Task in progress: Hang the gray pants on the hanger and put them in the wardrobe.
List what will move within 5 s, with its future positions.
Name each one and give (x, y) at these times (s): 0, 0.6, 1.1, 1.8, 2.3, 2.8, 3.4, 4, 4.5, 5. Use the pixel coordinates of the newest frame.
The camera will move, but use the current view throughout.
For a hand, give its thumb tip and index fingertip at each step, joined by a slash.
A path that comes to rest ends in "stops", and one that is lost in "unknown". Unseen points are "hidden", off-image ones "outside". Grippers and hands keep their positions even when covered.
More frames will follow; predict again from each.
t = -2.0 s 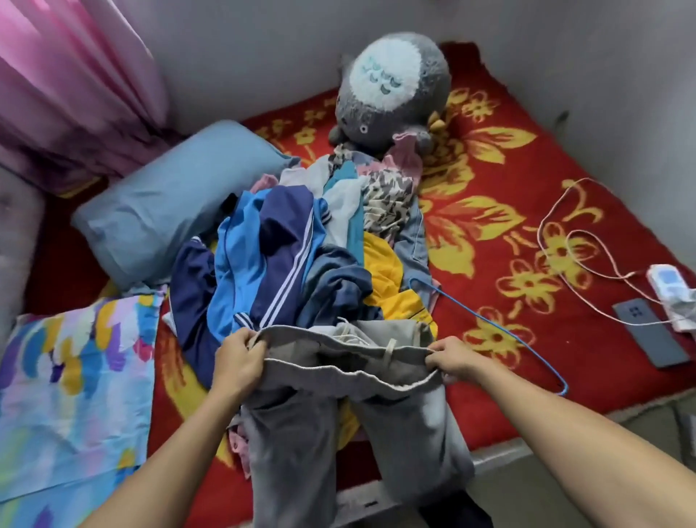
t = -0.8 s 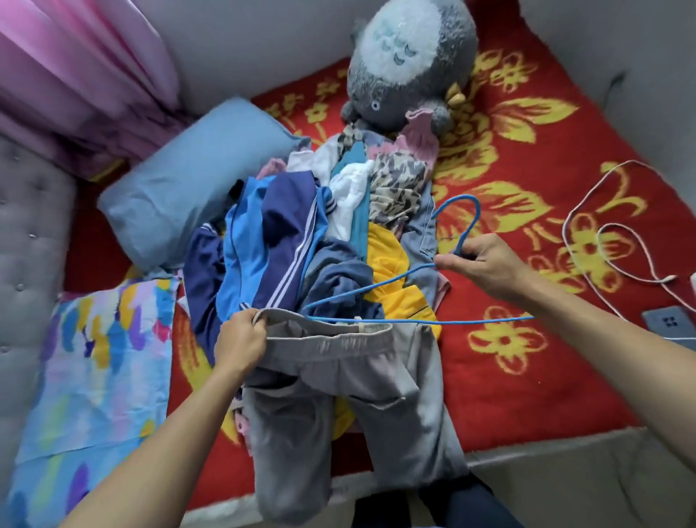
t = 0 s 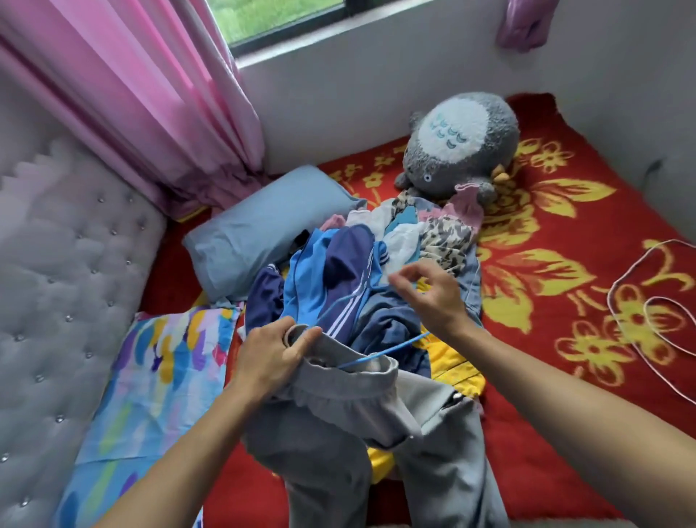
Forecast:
gray pants: (364, 425) (337, 449) (360, 416) (342, 410) (336, 392) (302, 456) outside hidden hidden hidden
blue wire hanger: (381, 316) (316, 289) (330, 329) (296, 308) (279, 256) (177, 359) hidden hidden hidden hidden
left hand: (317, 327)/(286, 348) (257, 354)/(233, 382) (276, 368)/(246, 393) (205, 315)/(209, 345) (202, 317)/(200, 335) (115, 451)/(114, 483) unknown
right hand: (392, 278)/(401, 285) (396, 392)/(394, 398) (431, 303)/(422, 304) (303, 311)/(338, 322) (338, 238)/(346, 248) (238, 365)/(260, 341) unknown

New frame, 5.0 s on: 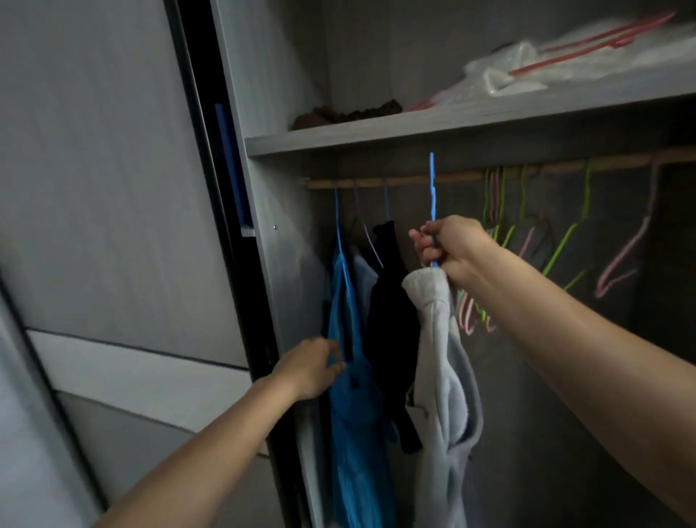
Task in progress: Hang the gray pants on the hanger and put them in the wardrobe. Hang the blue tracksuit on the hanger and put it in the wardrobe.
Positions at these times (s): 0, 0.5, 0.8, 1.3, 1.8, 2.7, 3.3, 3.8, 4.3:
gray pants: (440, 392) (414, 341) (411, 339) (422, 336) (380, 364) hidden hidden hidden hidden
blue wire hanger: (433, 212) (410, 212) (407, 223) (404, 215) (398, 222) hidden hidden hidden hidden
left hand: (347, 361)/(342, 362) (346, 287)/(344, 278) (363, 243)/(364, 235) (420, 253)/(422, 243) (406, 263)/(413, 258) unknown
right hand: (429, 237)/(425, 227) (414, 230)/(404, 229) (414, 222)/(423, 237) (481, 224)/(484, 211) (474, 243)/(478, 226) unknown

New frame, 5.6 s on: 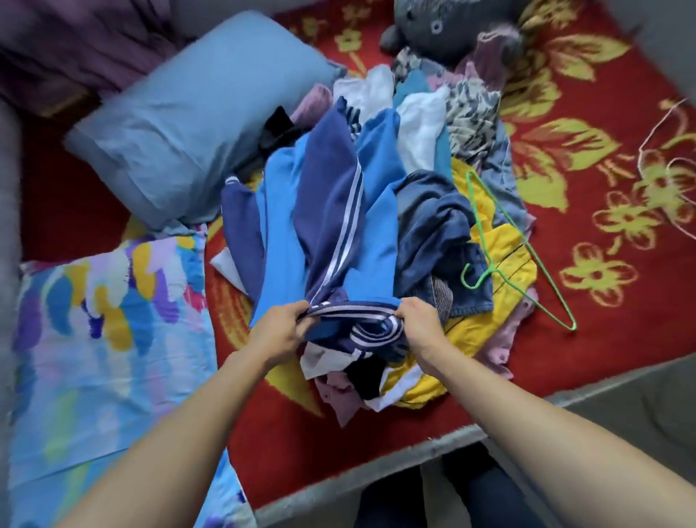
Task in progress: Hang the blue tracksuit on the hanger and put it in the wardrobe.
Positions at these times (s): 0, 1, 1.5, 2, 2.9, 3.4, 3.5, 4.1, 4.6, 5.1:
green wire hanger: (492, 268) (492, 268) (492, 268) (492, 268) (500, 213) (527, 247) (486, 255) (464, 258) (492, 217) (468, 287)
blue tracksuit jacket: (321, 234) outside (519, 468) (475, 391) (476, 357) (483, 365) (496, 369) (487, 404) (478, 402) (498, 403)

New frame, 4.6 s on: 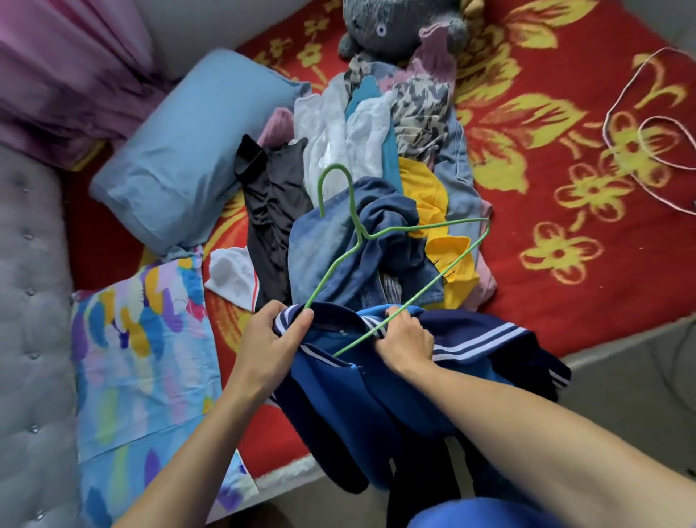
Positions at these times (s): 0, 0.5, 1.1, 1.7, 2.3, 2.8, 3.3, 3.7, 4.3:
green wire hanger: (362, 234) (330, 325) hidden hidden hidden hidden hidden hidden hidden
blue tracksuit jacket: (386, 386) (391, 391) (371, 394) (356, 411) (325, 426) outside hidden hidden hidden
left hand: (310, 312)/(285, 334) (280, 336)/(254, 350) (266, 295)/(247, 308) (273, 305)/(274, 286) (184, 271)/(172, 294) outside unknown
right hand: (374, 335)/(388, 319) (516, 250)/(506, 258) (415, 266)/(426, 248) (319, 269)/(333, 280) (312, 231)/(311, 216) outside/(42, 386) unknown

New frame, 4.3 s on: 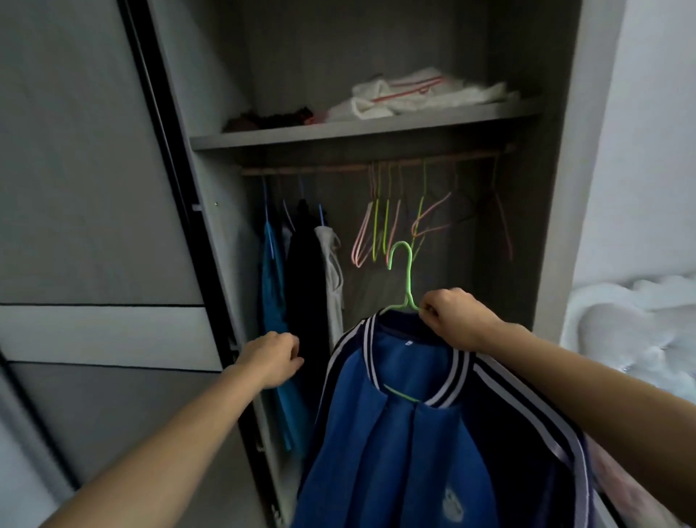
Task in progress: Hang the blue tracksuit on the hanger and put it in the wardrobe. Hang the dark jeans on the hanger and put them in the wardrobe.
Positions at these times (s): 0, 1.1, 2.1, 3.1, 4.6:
gray pants: (332, 283) (270, 270) (271, 241) (271, 241) hidden
blue wire hanger: (321, 216) (280, 195) (296, 181) (296, 181) hidden
green wire hanger: (409, 303) (346, 190) (330, 190) (311, 193) hidden
blue tracksuit jacket: (424, 441) (354, 288) (330, 266) (314, 278) hidden
pink wire hanger: (371, 205) (371, 205) (395, 184) (397, 170) hidden
left hand: (304, 356)/(294, 357) (284, 237)/(288, 240) (328, 206)/(327, 207) (310, 213)/(308, 212) outside
right hand: (421, 310)/(426, 321) (350, 194)/(356, 194) (403, 196)/(399, 185) (402, 179)/(400, 166) unknown

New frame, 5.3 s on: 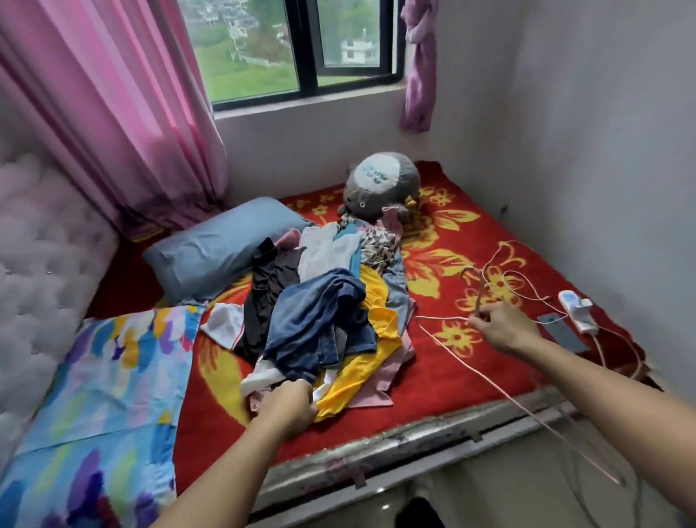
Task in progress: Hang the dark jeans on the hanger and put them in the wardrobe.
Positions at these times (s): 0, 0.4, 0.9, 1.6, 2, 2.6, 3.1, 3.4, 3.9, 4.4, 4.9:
pink wire hanger: (474, 317) (440, 288) (420, 333) stops
dark blue jeans: (318, 318) (318, 318) (322, 319) (320, 309) (289, 351) (299, 431) outside outside outside (341, 410) (329, 327)
left hand: (313, 400)/(309, 408) (322, 343)/(316, 346) (340, 349)/(322, 345) (288, 317)/(293, 319) (252, 323)/(261, 324) (208, 365)/(209, 358) outside outside unknown
right hand: (466, 318)/(475, 331) (434, 277)/(434, 283) (421, 334)/(415, 324) (319, 328)/(322, 308) (290, 371)/(291, 347) (325, 455)/(316, 487) outside outside outside (525, 239)/(508, 235) (346, 189)/(344, 172)

